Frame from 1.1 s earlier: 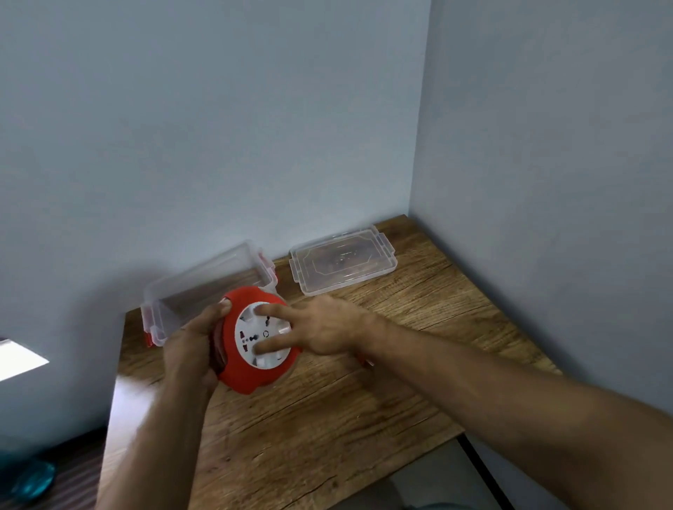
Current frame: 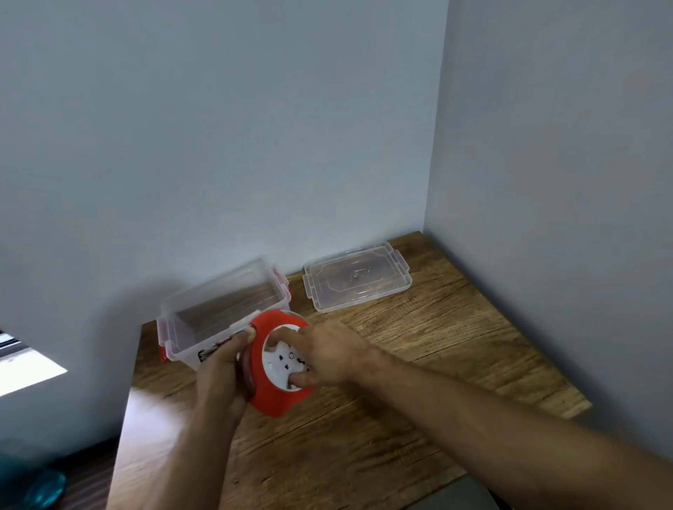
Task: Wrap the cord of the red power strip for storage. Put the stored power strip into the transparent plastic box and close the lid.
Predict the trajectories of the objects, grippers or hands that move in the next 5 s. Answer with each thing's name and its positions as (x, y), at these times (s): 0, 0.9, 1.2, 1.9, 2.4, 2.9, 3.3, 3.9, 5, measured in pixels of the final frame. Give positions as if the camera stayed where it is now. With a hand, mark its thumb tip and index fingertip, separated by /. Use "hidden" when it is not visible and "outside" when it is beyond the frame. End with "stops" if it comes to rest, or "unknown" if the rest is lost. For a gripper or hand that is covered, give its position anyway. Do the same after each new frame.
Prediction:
red and white power strip reel: (280, 363) (310, 397) (308, 401) (302, 426) (230, 333) (251, 331) (259, 341) (255, 342) (260, 336)
transparent plastic box with red latches: (223, 315) (226, 315) (228, 317) (259, 338) (267, 347) stops
transparent plastic lid: (356, 277) (356, 277) (356, 277) (356, 277) (356, 277) (356, 277) (356, 277) (356, 277) (309, 247)
left hand: (257, 332)/(255, 332) (291, 406)/(285, 404) (290, 413)/(285, 409) (279, 431)/(282, 419) (196, 334)/(204, 326) (228, 332)/(204, 319) (238, 343)/(221, 318) (230, 332)/(225, 307) (206, 359)/(220, 346)
right hand: (288, 378)/(273, 334) (272, 291)/(282, 290) (281, 297)/(281, 301) (322, 315)/(325, 335) (263, 268)/(275, 297) (275, 320)/(275, 309) (274, 344)/(283, 335) (265, 315)/(282, 320) (327, 266)/(331, 262)

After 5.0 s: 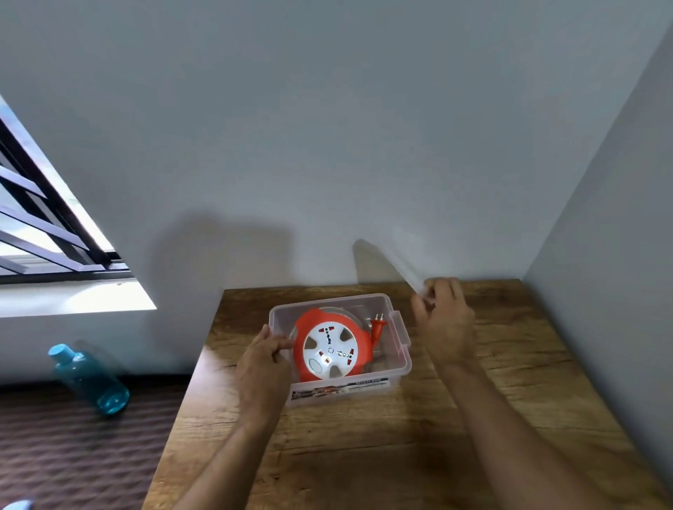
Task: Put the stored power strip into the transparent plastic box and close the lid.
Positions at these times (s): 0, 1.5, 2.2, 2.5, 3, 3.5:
transparent plastic lid: (405, 270) (339, 337) stops
left hand: (279, 350)/(293, 341) (276, 339)/(275, 331) (279, 338)/(272, 346) (277, 336)/(270, 346) (272, 339)/(275, 353) (278, 342)/(273, 311)
right hand: (421, 296)/(427, 294) (404, 356)/(403, 349) (404, 356)/(397, 349) (404, 344)/(403, 343) (398, 336)/(404, 340) (389, 347)/(377, 311)

